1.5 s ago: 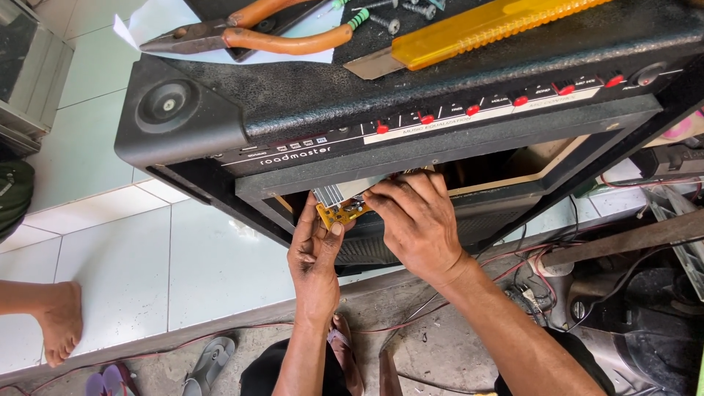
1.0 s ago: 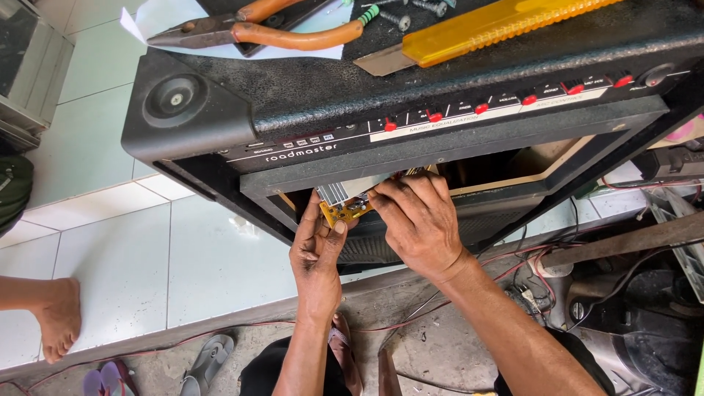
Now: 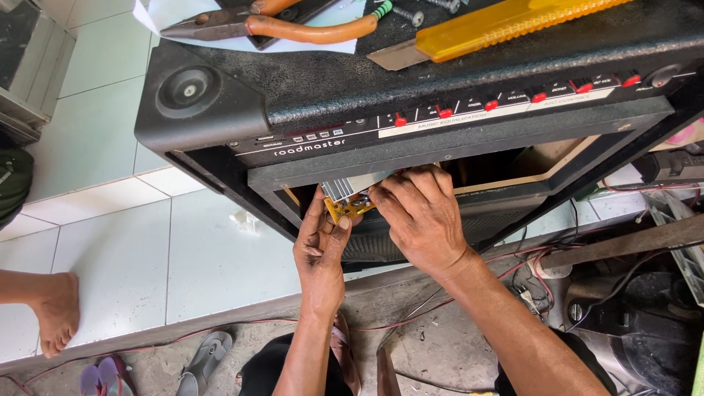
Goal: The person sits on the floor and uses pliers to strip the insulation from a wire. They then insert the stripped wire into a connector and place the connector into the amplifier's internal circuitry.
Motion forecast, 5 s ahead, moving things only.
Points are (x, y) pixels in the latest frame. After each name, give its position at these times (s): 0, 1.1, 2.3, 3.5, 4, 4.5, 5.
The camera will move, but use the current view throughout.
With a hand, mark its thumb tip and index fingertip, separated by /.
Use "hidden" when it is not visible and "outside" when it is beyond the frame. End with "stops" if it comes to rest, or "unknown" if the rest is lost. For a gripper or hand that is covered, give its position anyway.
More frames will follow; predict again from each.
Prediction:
right hand: (388, 196)/(370, 194) (388, 201)/(366, 195) (385, 193)/(368, 198) (378, 195)/(367, 204) (392, 184)/(378, 190) (370, 195)/(378, 186) (370, 196)/(376, 189)

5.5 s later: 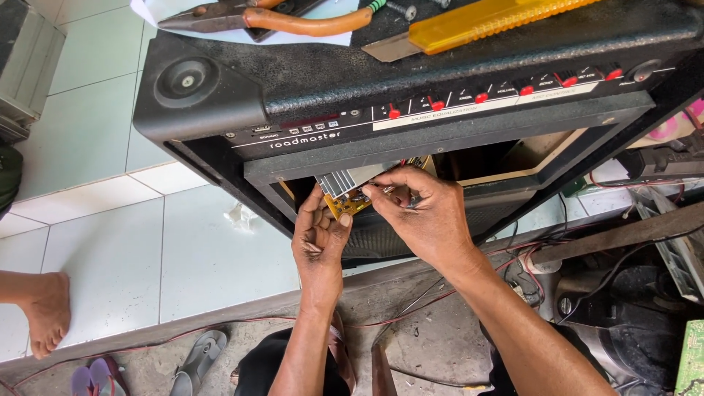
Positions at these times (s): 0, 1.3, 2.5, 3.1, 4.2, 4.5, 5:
right hand: (366, 188)/(373, 182) (368, 193)/(369, 192) (374, 198)/(377, 191) (371, 203)/(373, 200) (374, 197)/(373, 191) (376, 200)/(373, 192) (387, 183)/(377, 184)

